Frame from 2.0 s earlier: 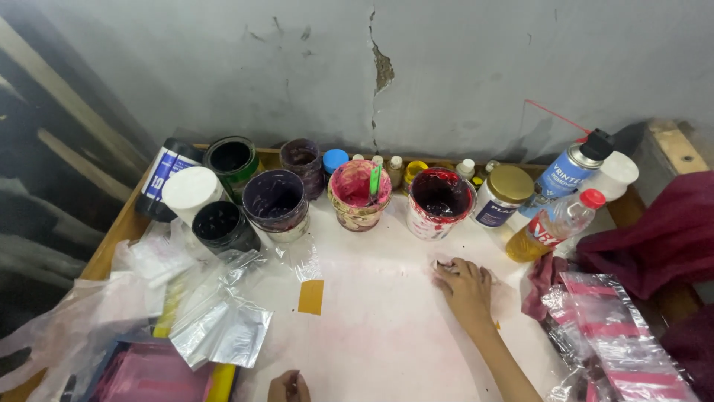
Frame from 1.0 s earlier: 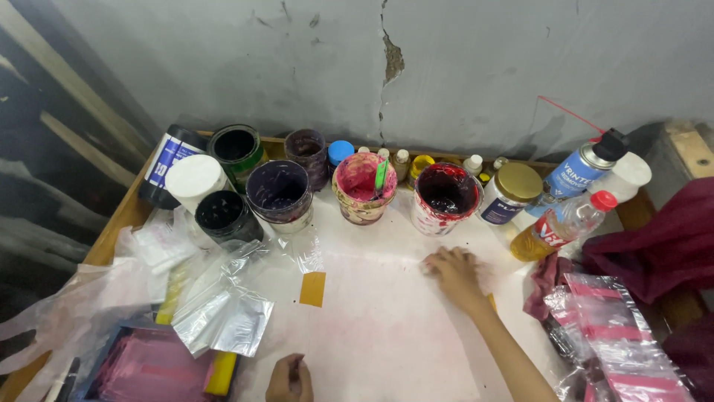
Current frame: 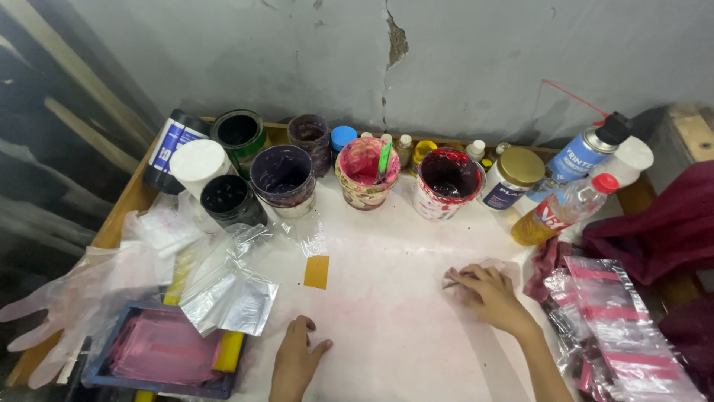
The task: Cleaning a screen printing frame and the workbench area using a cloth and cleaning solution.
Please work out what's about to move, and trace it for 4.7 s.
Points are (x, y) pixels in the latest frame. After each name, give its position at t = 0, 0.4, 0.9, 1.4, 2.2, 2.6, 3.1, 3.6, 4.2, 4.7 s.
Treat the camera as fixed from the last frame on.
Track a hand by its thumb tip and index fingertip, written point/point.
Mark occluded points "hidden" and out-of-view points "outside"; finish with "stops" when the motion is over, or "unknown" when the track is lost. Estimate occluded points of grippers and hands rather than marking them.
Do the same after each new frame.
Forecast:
small pale pink stained rag: (486, 281) (494, 282) (457, 283) (478, 268) (504, 261) (483, 253) (391, 239) (375, 233) (361, 291) (376, 316)
left hand: (328, 343)/(313, 332) (327, 342)/(313, 333) (326, 342)/(313, 332) (318, 334)/(315, 330) (293, 306)/(310, 274) (294, 302)/(310, 274) (303, 303)/(313, 278) (302, 305)/(312, 278) (294, 311)/(313, 275) (293, 312)/(312, 275)
right hand: (459, 298)/(448, 277) (456, 305)/(445, 285) (414, 293)/(407, 268) (445, 272)/(438, 252) (447, 250)/(451, 231) (424, 249)/(427, 229) (357, 256)/(351, 239) (334, 258)/(326, 239) (329, 322)/(314, 298) (345, 352)/(328, 327)

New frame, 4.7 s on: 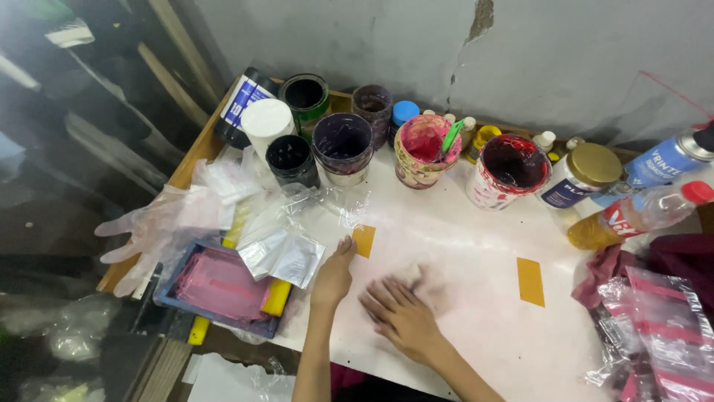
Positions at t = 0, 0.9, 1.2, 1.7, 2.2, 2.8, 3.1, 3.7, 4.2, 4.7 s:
small pale pink stained rag: (413, 290) (489, 320) (569, 310) (566, 326) (524, 322) (577, 254) (578, 262) (603, 316) (609, 326) (574, 289)
right hand: (378, 318)/(366, 292) (435, 337)/(429, 305) (501, 312)/(497, 283) (490, 336)/(483, 306) (463, 352)/(454, 319) (520, 254)/(509, 236) (519, 265)/(512, 243) (545, 301)/(542, 279) (545, 310)/(542, 287) (511, 276)/(509, 255)

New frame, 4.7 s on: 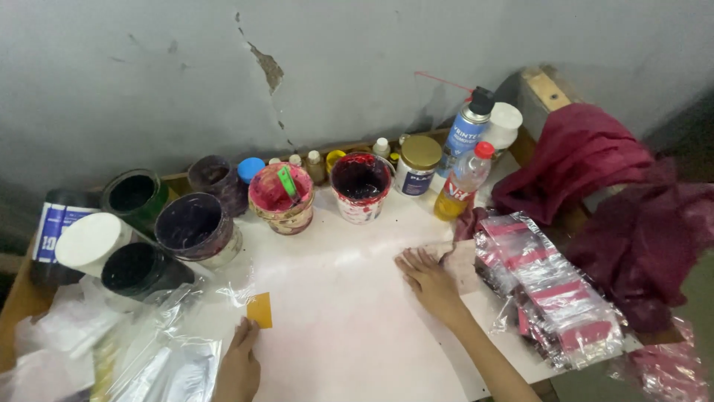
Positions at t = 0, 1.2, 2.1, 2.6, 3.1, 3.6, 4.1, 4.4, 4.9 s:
small pale pink stained rag: (452, 264) (433, 239) stops
large maroon cloth: (611, 201) (631, 218) (493, 311) (438, 279) (415, 282) (416, 305) (424, 281) (439, 281) (478, 289)
left hand: (246, 352)/(253, 324) (260, 341)/(257, 320) (350, 378)/(351, 355) (259, 355)/(264, 321) (255, 354)/(265, 321) (247, 354)/(265, 318) (254, 350)/(266, 320) stops
right hand: (407, 275)/(398, 257) (573, 230)/(572, 255) (365, 376)/(343, 345) (310, 282)/(301, 261) (301, 302)/(284, 290) (321, 384)/(299, 376) (294, 300)/(281, 290) (325, 262)/(312, 251) (378, 278)/(363, 266)

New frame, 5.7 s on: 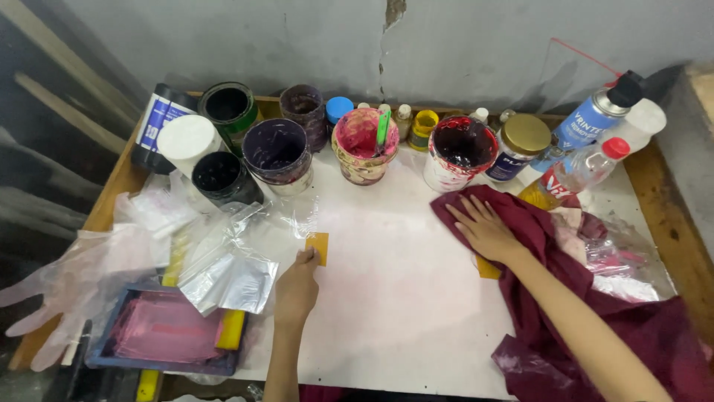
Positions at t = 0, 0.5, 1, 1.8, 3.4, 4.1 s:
large maroon cloth: (575, 304) (549, 291) (494, 294) (534, 323) outside outside
left hand: (304, 277)/(316, 255) (305, 277)/(316, 255) (296, 274)/(314, 249) (290, 278)/(311, 250) (301, 265)/(312, 244) (519, 295)/(526, 287)
right hand: (458, 226)/(448, 209) (420, 229)/(409, 214) (346, 293)/(330, 278) (507, 381)/(461, 313) outside (712, 363)/(708, 348)

